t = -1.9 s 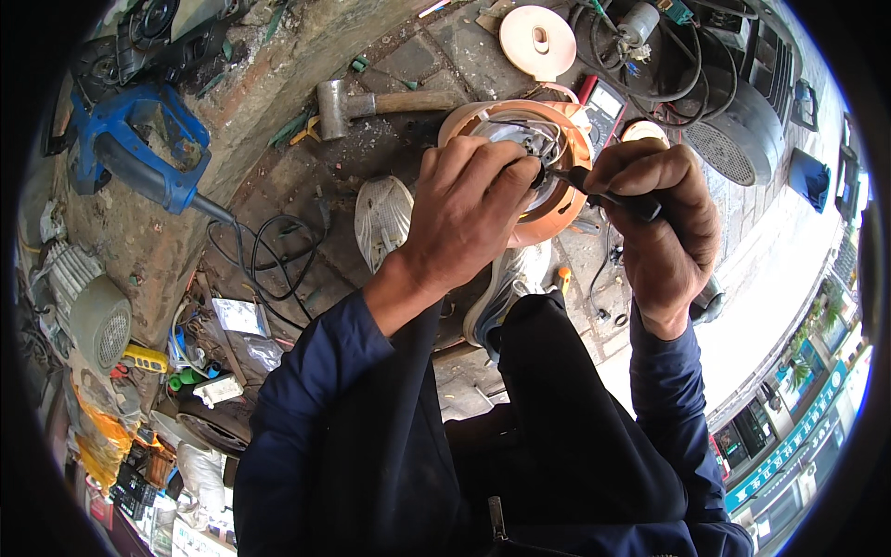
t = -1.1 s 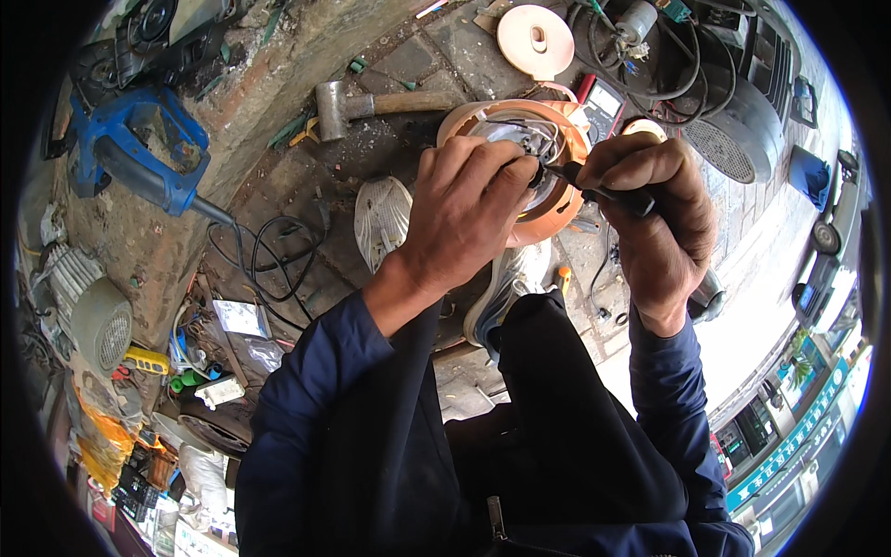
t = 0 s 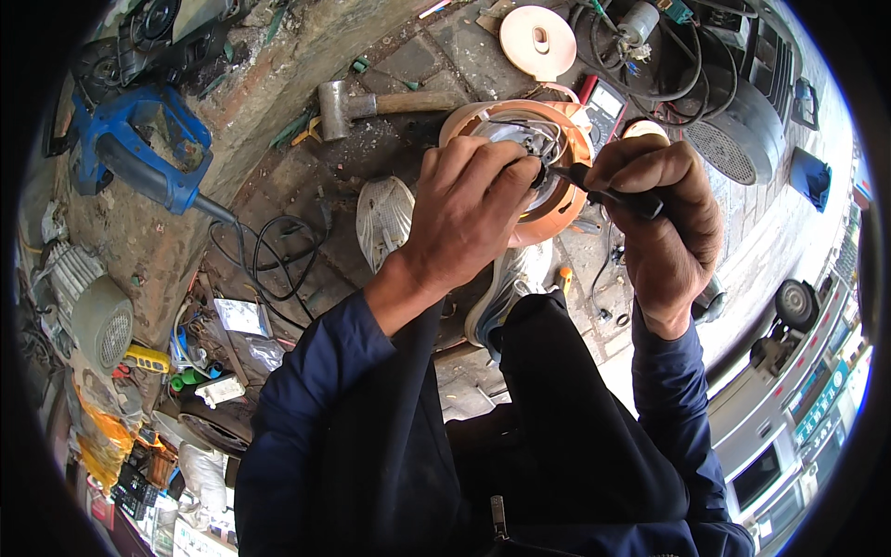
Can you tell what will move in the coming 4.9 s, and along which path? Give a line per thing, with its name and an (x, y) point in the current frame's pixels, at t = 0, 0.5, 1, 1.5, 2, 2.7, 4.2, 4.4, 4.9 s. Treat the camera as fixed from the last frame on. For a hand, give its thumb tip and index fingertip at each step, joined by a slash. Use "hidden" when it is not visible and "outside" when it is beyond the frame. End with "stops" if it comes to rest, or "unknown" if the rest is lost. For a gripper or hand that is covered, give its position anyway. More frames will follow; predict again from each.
right hand: (628, 209)/(613, 184) (623, 206)/(607, 180) (625, 208)/(610, 181) (621, 203)/(609, 179) (621, 204)/(607, 180) (635, 212)/(619, 146) (651, 191)/(653, 136) (639, 196)/(627, 143) (621, 211)/(604, 163)

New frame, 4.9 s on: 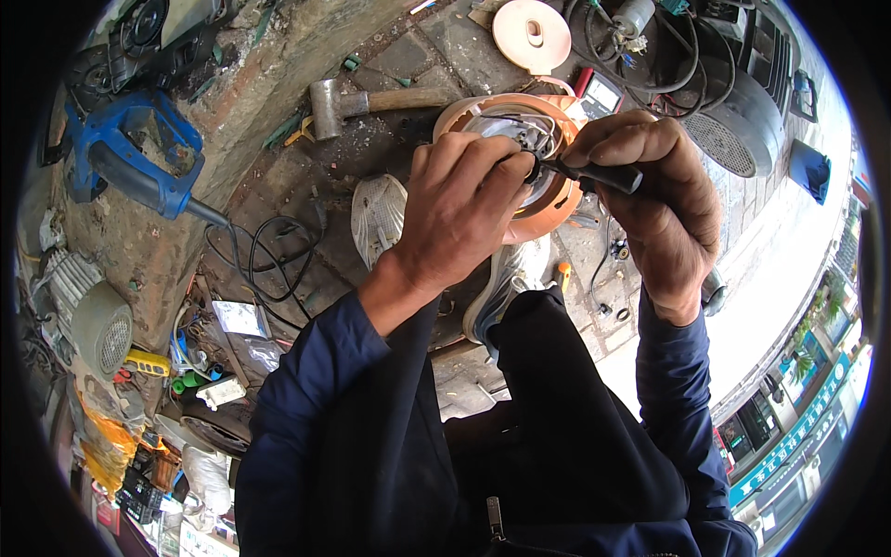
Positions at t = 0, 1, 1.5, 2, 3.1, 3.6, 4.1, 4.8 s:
right hand: (618, 205)/(599, 156) (624, 206)/(590, 155) (652, 190)/(648, 132) (633, 198)/(606, 154) (630, 196)/(600, 161) (648, 182)/(610, 120) (648, 183)/(605, 140) (636, 181)/(593, 151)

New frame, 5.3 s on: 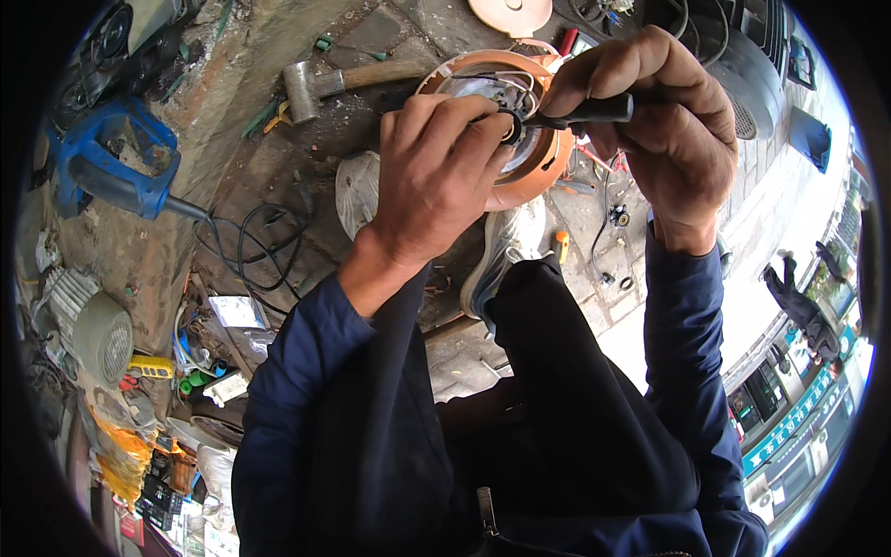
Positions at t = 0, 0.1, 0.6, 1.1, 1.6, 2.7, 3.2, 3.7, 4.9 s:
needle-nose pliers with dark teal handles: (574, 116) (578, 117) (579, 124) (569, 122) (567, 117) hidden (585, 251) (583, 242) hidden
left hand: (501, 149)/(506, 124) (501, 149)/(507, 123) (502, 149)/(508, 123) (500, 147)/(507, 121) (499, 150)/(506, 124) (697, 453)/(714, 414) (673, 440)/(690, 399) (655, 371)/(654, 359) (596, 253)/(588, 279)
right hand: (649, 125)/(607, 86) (651, 122)/(608, 86) (608, 133)/(585, 105) (644, 112)/(610, 94) (651, 93)/(625, 73) (594, 230)/(592, 240) (589, 205)/(586, 220) (588, 207)/(585, 219) (607, 271)/(618, 270)

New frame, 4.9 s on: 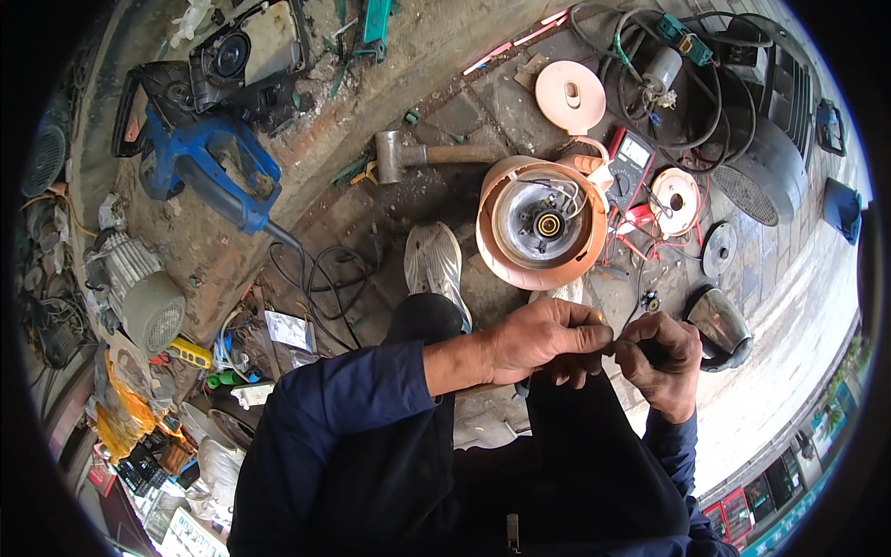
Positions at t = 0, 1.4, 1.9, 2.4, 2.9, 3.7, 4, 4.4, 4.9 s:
needle-nose pliers with dark teal handles: hidden (685, 317) (665, 309) (670, 298) (672, 293) (659, 291) (658, 290) (660, 295) (655, 274)
tiny metal contact piece: (613, 343) (596, 314) (592, 303) (589, 291) (587, 273) (591, 255) (590, 259) (591, 273) (564, 246)
left hand: (609, 331)/(602, 352) (583, 302)/(585, 300) (579, 293)/(583, 293) (579, 287)/(584, 297) (568, 266)/(578, 276) (567, 256)/(575, 262) (567, 256)/(578, 263) (571, 264)/(580, 274) (539, 232)/(568, 238)
right hand: (619, 347)/(628, 347) (761, 313)/(767, 274) (742, 316)/(741, 265) (754, 315)/(747, 253) (753, 322)/(754, 255) (717, 354)/(738, 286) (722, 335)/(733, 287) (741, 313)/(747, 269) (774, 310)/(770, 268)

